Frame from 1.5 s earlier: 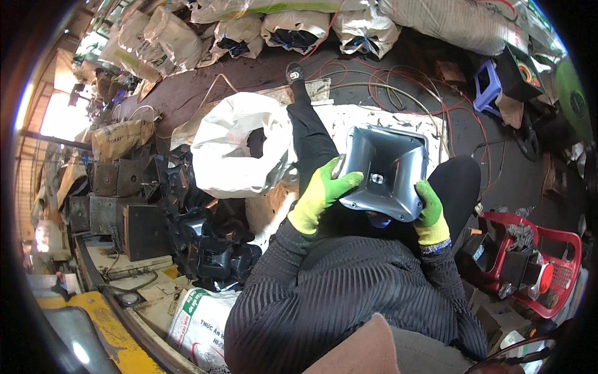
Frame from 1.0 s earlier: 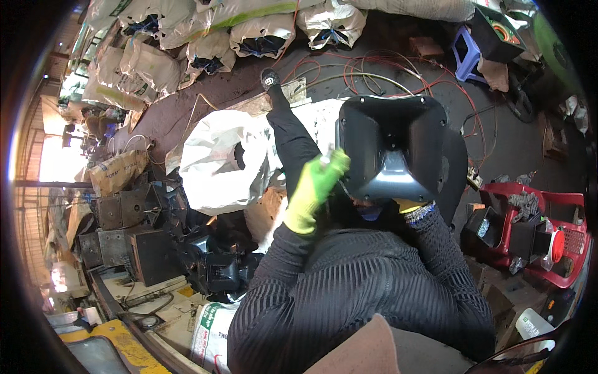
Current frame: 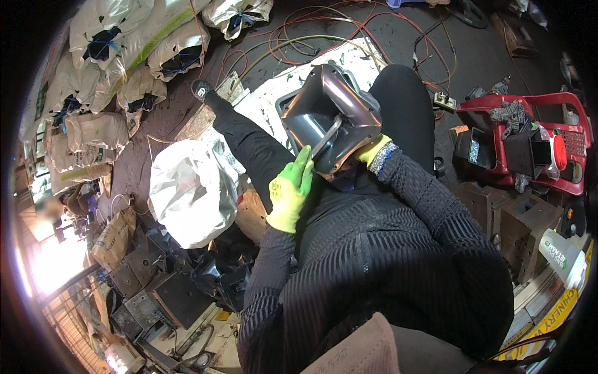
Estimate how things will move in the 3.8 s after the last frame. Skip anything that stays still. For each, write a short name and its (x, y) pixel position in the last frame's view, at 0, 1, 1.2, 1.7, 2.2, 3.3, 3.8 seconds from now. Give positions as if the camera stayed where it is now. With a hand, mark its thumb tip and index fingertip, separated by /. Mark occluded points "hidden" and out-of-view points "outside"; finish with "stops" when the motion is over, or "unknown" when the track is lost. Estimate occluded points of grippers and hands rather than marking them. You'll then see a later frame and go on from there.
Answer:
black plastic speaker horn: (332, 120) (331, 121) (334, 122) (343, 125) (336, 128) (336, 135) (335, 139)
L-shaped metal rod tool: (322, 143) (297, 143) (203, 186) hidden hidden (235, 115) (235, 114)
left hand: (309, 167)/(306, 149) (293, 161)/(289, 147) (220, 182)/(245, 152) (259, 118)/(306, 132) (228, 151)/(271, 139) (233, 124)/(284, 130) (236, 124)/(282, 131)

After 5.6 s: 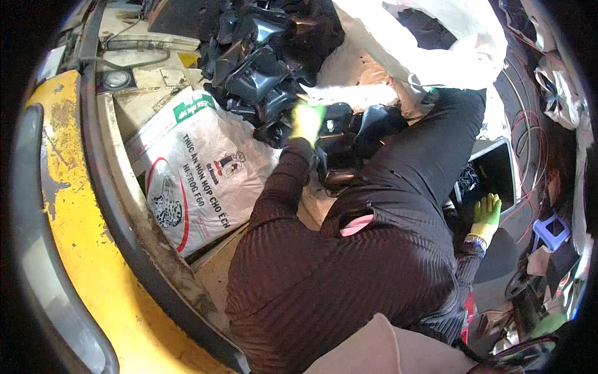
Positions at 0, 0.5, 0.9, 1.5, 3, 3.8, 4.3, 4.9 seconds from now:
L-shaped metal rod tool: hidden hidden (274, 107) (453, 168) (544, 202) (568, 199) hidden hidden
black plastic speaker horn: (278, 105) (287, 99) (332, 88) (505, 216) (498, 207) (504, 220) (509, 224) (499, 223)
left hand: (322, 108)/(317, 104) (280, 120)/(275, 117) (302, 79)/(291, 82) (480, 166)/(476, 167) (536, 224)/(538, 217) (550, 219)/(538, 228) (569, 236)/(539, 255) (546, 244)/(527, 250)
right hand: (497, 206)/(494, 194) (497, 210)/(497, 197) (499, 192)/(496, 182) (496, 218)/(499, 203) (496, 214)/(503, 202) (506, 227)/(510, 209) (516, 232)/(519, 211) (502, 229)/(504, 208)

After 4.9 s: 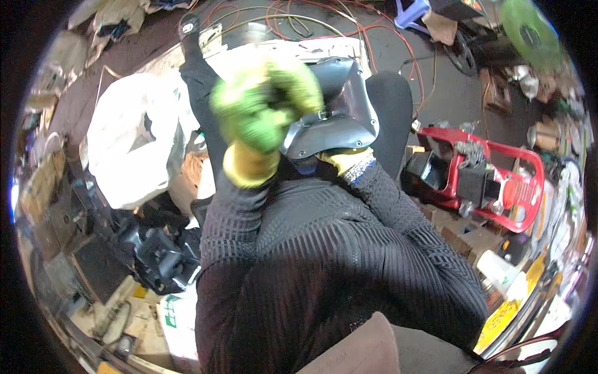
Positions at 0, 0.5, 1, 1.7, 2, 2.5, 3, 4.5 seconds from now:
L-shaped metal rod tool: hidden hidden (282, 127) (174, 215) (156, 235) (138, 254) hidden (324, 120)
black plastic speaker horn: (329, 110) (325, 112) (303, 96) (149, 180) (225, 225) (228, 230) hidden hidden
black plastic speaker horn: hidden hidden hidden hidden hidden (135, 236) (181, 225) (332, 102)
left hand: (278, 89)/(311, 110) (308, 107)/(322, 122) (312, 144)/(317, 113) (146, 212)/(151, 202) (220, 231)/(222, 225) (145, 245)/(136, 255) (166, 231)/(162, 229) (296, 138)/(302, 119)
right hand: (324, 115)/(309, 102) (301, 151)/(296, 126) (306, 139)/(317, 104) (298, 118)/(307, 116) (301, 120)/(306, 107) (327, 109)/(331, 102) (310, 117)/(311, 106) (325, 120)/(332, 99)

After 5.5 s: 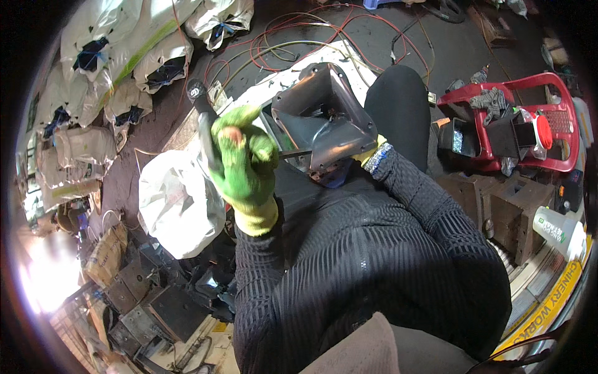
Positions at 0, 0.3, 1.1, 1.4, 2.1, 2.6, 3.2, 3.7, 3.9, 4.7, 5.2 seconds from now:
L-shaped metal rod tool: (220, 157) (313, 130) (222, 161) (183, 177) (280, 107) (184, 128) (294, 103) (201, 135) (282, 110) (284, 120) (302, 167)
black plastic speaker horn: (322, 120) (317, 119) (324, 112) (324, 117) (326, 124) (316, 126) (321, 127) (322, 128) (319, 126) (321, 132) (305, 128)
left hand: (226, 139)/(246, 109) (327, 124)/(316, 120) (186, 139)/(222, 126) (129, 176)/(188, 153) (253, 106)/(281, 98) (229, 132)/(258, 115) (288, 106)/(305, 99) (240, 146)/(271, 134) (274, 121)/(298, 119) (258, 120)/(282, 127) (314, 170)/(309, 143)
right hand: (335, 135)/(325, 121) (329, 134)/(318, 117) (331, 103)/(328, 93) (326, 131)/(309, 121) (336, 105)/(298, 108) (338, 103)/(303, 99) (313, 114)/(303, 99) (313, 166)/(303, 142) (309, 159)/(302, 128) (307, 156)/(303, 127) (315, 154)/(311, 137)

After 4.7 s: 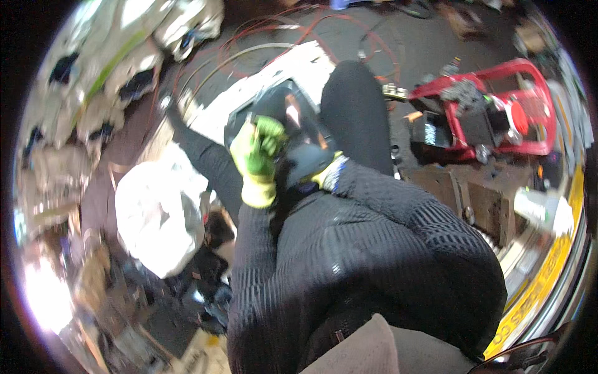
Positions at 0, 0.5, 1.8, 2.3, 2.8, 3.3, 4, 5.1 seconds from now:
L-shaped metal rod tool: (254, 126) (275, 172) hidden hidden hidden hidden hidden (258, 154)
black plastic speaker horn: (292, 136) (276, 132) hidden hidden hidden hidden hidden hidden
black plastic speaker horn: hidden hidden hidden hidden hidden (206, 228) (252, 154) (282, 130)
left hand: (228, 128)/(252, 133) (288, 174)/(281, 147) (231, 258)/(227, 261) (213, 238)/(208, 239) (218, 248)/(220, 249) (208, 258)/(206, 256) (218, 165)/(216, 155) (253, 183)/(247, 167)
right hand: (279, 161)/(274, 131) (288, 158)/(282, 141) (298, 117)/(294, 130) (310, 112)/(307, 123) (286, 134)/(285, 142) (232, 173)/(238, 189) (292, 117)/(265, 139) (304, 126)/(286, 125)

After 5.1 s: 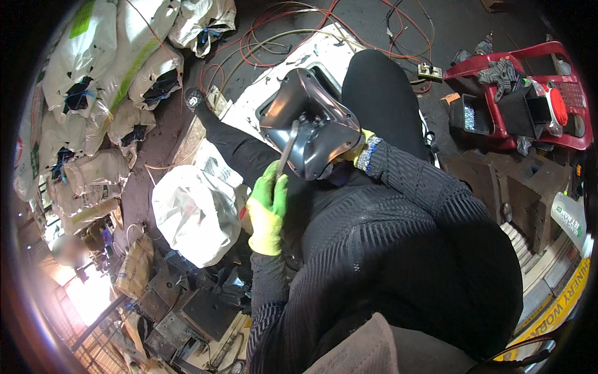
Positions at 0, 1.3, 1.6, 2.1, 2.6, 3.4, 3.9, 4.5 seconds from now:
L-shaped metal rod tool: (286, 154) (197, 204) (226, 151) (261, 135) (288, 124) (295, 134) (261, 162) (263, 150)
black plastic speaker horn: (311, 124) (313, 132) (316, 128) (315, 128) (306, 143) (307, 140) (310, 150) (313, 145)
left hand: (283, 184)/(276, 168) (137, 237)/(187, 234) (227, 174)/(263, 172) (253, 180)/(265, 176) (270, 135)/(290, 132) (289, 143)/(305, 146) (251, 169)/(288, 176) (267, 157)/(294, 163)
right hand: (334, 118)/(315, 118) (334, 129)/(316, 128) (334, 132)/(315, 132) (339, 134)/(319, 134) (324, 143)/(306, 132) (309, 145)/(305, 114) (309, 152)/(301, 120) (311, 147)/(302, 132)

